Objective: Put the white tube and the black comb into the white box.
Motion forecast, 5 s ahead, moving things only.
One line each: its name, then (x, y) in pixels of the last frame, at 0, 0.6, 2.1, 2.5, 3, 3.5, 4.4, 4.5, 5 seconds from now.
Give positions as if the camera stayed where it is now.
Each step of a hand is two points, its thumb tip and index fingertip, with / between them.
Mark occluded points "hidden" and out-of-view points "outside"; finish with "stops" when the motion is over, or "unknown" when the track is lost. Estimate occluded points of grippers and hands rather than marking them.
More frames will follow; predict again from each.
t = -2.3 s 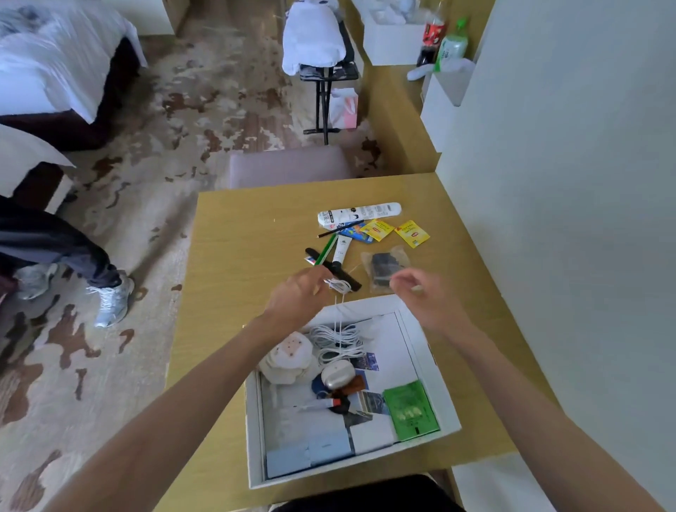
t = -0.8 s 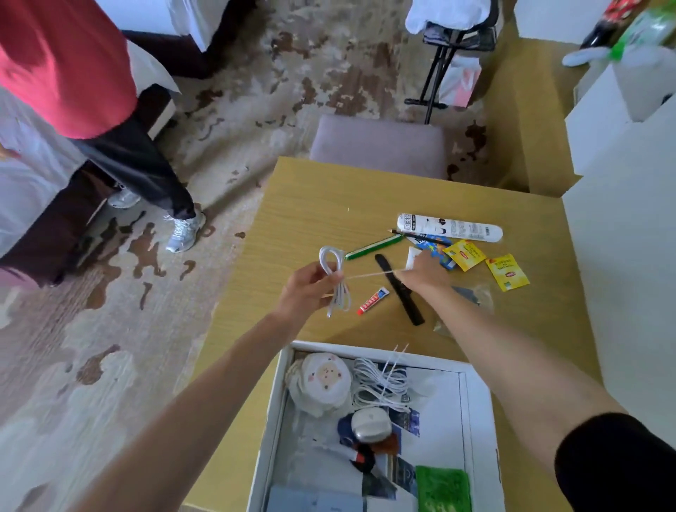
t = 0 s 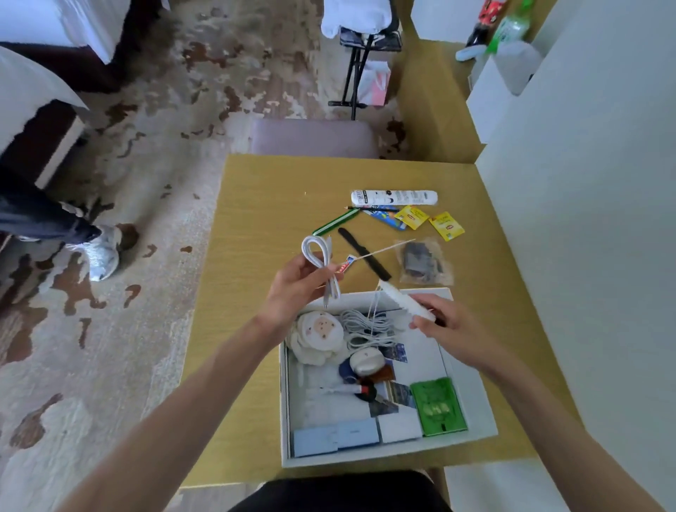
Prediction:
coiled white cable: (321, 266) (357, 312) (373, 328) (367, 327) stops
white tube with black cap: (408, 303) (349, 408) stops
small red and white toothpaste tube: (344, 266) (344, 266) (344, 266) (344, 266) (344, 266) (348, 265) (355, 339) (359, 361) (347, 379)
black comb: (364, 253) (364, 253) (364, 253) (364, 253) (364, 253) (364, 255) (394, 310) (384, 324) (368, 366)
left hand: (333, 266)/(334, 263) (363, 326)/(360, 321) (361, 333)/(361, 325) (334, 271)/(347, 278) (342, 254)/(341, 252) (353, 265)/(339, 264) (356, 342)/(360, 330) (354, 363)/(361, 348) (334, 376)/(339, 373)
right hand: (414, 319)/(404, 298) (389, 360)/(380, 351) (392, 336)/(384, 331) (407, 296)/(401, 271) (381, 250)/(383, 246) (365, 257)/(370, 253) (397, 326)/(402, 328) (399, 347)/(404, 349) (390, 374)/(393, 372)

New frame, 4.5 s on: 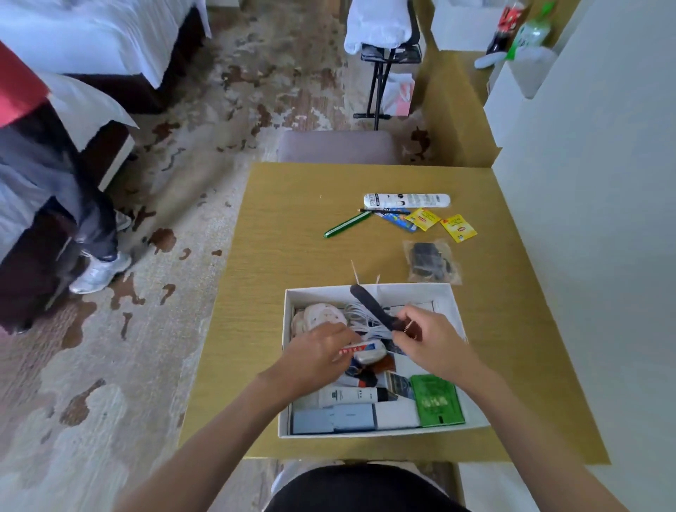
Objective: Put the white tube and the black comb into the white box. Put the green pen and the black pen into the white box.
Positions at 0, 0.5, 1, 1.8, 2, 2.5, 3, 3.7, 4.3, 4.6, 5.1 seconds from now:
small red and white toothpaste tube: (357, 348) (347, 366) (337, 382) stops
black comb: (382, 315) (368, 356) (366, 377) stops
green pen: (349, 223) (349, 223) (349, 223) (349, 223) (354, 226) (334, 236) (350, 294) (372, 396) (350, 399) stops
thin black pen: (386, 210) (386, 210) (386, 210) (386, 210) (380, 210) (369, 215) (422, 280) (393, 352) (359, 376) stops
left hand: (350, 348)/(359, 336) (331, 359)/(337, 358) (328, 319)/(337, 315) (348, 229)/(349, 212) (342, 232)/(344, 220) (325, 243)/(326, 237) (333, 308)/(339, 291) (359, 389)/(357, 384) (307, 330)/(312, 325) (320, 281)/(328, 268) (376, 241)/(382, 238)
right hand: (395, 336)/(399, 337) (388, 363)/(391, 362) (393, 323)/(387, 323) (401, 224)/(397, 227) (394, 211)/(393, 208) (377, 220)/(381, 221) (421, 288)/(417, 293) (405, 365)/(403, 363) (374, 346)/(366, 345) (396, 282)/(390, 283) (423, 247)/(430, 244)

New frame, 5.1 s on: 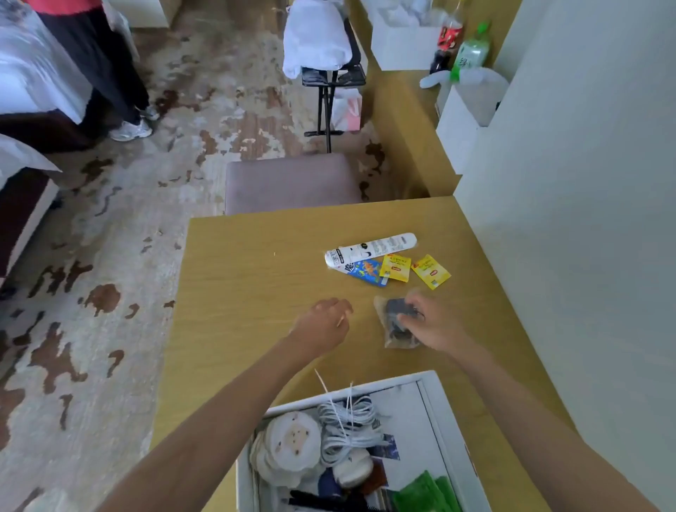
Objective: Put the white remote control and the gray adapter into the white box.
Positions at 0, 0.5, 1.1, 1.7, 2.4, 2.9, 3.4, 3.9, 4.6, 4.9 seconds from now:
white remote control: (371, 249) (379, 248) (369, 246) (358, 352) (348, 411) (356, 411) (362, 436) (361, 510) outside outside
gray adapter in clear bag: (399, 320) (396, 319) (410, 303) (399, 417) (397, 423) (387, 418) (393, 424) stops
left hand: (343, 316)/(349, 309) (359, 265)/(354, 244) (348, 282)/(338, 261) (331, 413)/(317, 373) (326, 470)/(308, 431) (332, 462)/(316, 420) (324, 476)/(317, 426) outside/(327, 474) (291, 459)/(309, 444) (324, 349)/(337, 342)
right hand: (398, 316)/(405, 308) (384, 325)/(401, 289) (399, 306)/(416, 268) (381, 440)/(407, 370) (396, 460)/(405, 404) (388, 455)/(378, 405) (409, 404)/(413, 356) (401, 475)/(404, 472) (377, 451)/(376, 451) (399, 359)/(396, 349)

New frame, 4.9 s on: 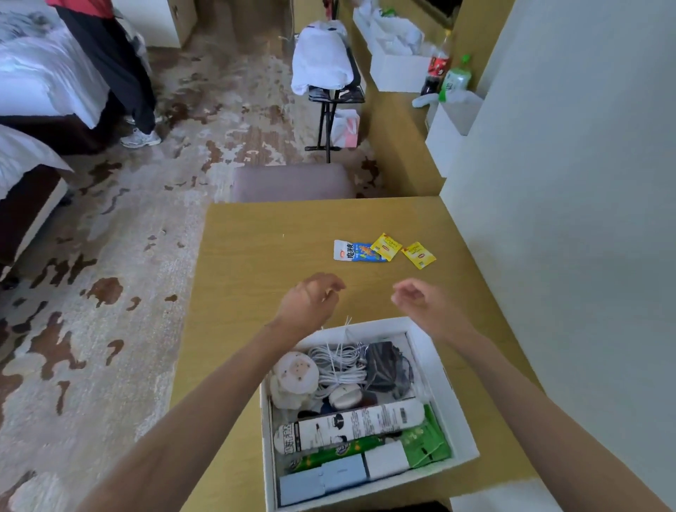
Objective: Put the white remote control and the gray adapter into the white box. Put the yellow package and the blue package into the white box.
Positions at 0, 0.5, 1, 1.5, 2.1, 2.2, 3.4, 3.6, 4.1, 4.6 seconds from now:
yellow tea packet: (386, 247) (386, 247) (396, 249) (407, 252) (378, 275) (371, 276) (381, 316) (394, 309) (430, 358) (427, 390)
yellow tea packet: (418, 254) (413, 249) (429, 271) (444, 267) (408, 282) (399, 285) (405, 306) (402, 307) (432, 357) (430, 389)
left hand: (332, 290)/(342, 286) (359, 255)/(361, 249) (391, 251)/(383, 234) (398, 244)/(396, 244) (370, 290)/(375, 279) (365, 289)/(372, 285) (376, 294)/(381, 302) (389, 310)/(391, 294) (399, 404)/(394, 382) (389, 405)/(390, 397)
right hand: (392, 296)/(390, 292) (408, 250)/(411, 244) (426, 267)/(429, 265) (445, 264)/(454, 253) (419, 280)/(423, 292) (408, 284)/(420, 301) (399, 290)/(396, 273) (397, 296)/(394, 279) (422, 345)/(414, 335) (412, 374)/(401, 366)

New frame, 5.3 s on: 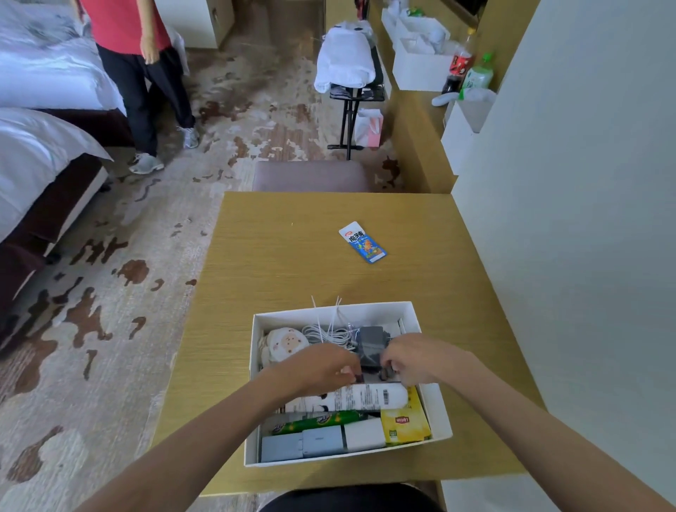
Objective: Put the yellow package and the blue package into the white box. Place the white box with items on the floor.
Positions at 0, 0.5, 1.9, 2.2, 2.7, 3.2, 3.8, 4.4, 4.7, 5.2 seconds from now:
blue and white snack packet: (362, 242) (362, 242) (372, 274) (377, 287) (359, 298) (296, 312) stops
white cardboard box: (343, 384) (343, 384) (343, 384) (343, 384) (333, 314) (335, 309) (334, 309) (305, 311) (218, 351) (31, 458)
left hand: (355, 371)/(360, 369) (339, 267)/(346, 268) (315, 305)/(316, 307) (320, 278)/(320, 280) (299, 253)/(301, 247) (249, 306)/(239, 288) (260, 315)/(253, 281) (222, 334)/(222, 330) (113, 412)/(114, 401) outside
right hand: (402, 363)/(390, 369) (388, 272)/(382, 269) (383, 286)/(384, 284) (387, 298)/(390, 297) (367, 308)/(361, 293) (332, 282)/(328, 273) (402, 305)/(400, 321) (373, 299)/(378, 313) (296, 307)/(307, 324) (147, 363)/(158, 379)

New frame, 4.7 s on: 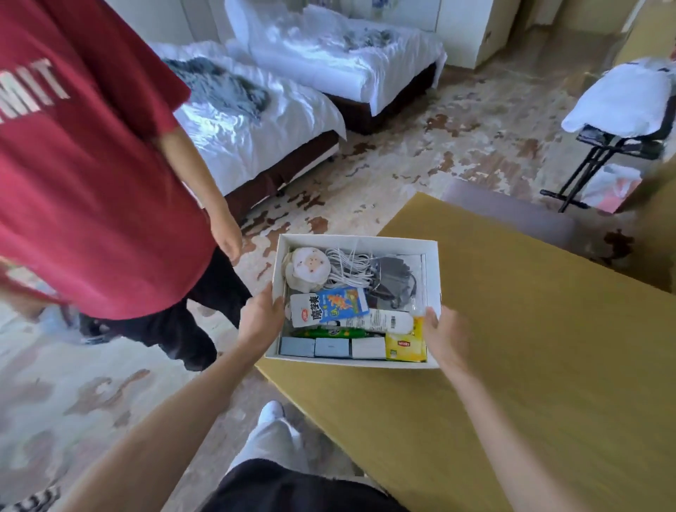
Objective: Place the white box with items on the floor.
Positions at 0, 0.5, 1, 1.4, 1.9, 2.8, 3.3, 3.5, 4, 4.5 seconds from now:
white cardboard box: (355, 301) (231, 294) (131, 287) (54, 292) outside outside outside outside outside outside
left hand: (277, 297)/(280, 291) (164, 312)/(167, 313) (70, 319)/(70, 318) outside outside outside outside outside outside outside
right hand: (430, 309)/(433, 328) (306, 282)/(307, 296) (200, 268)/(201, 275) (119, 261)/(123, 265) (6, 282)/(21, 285) outside outside outside outside outside

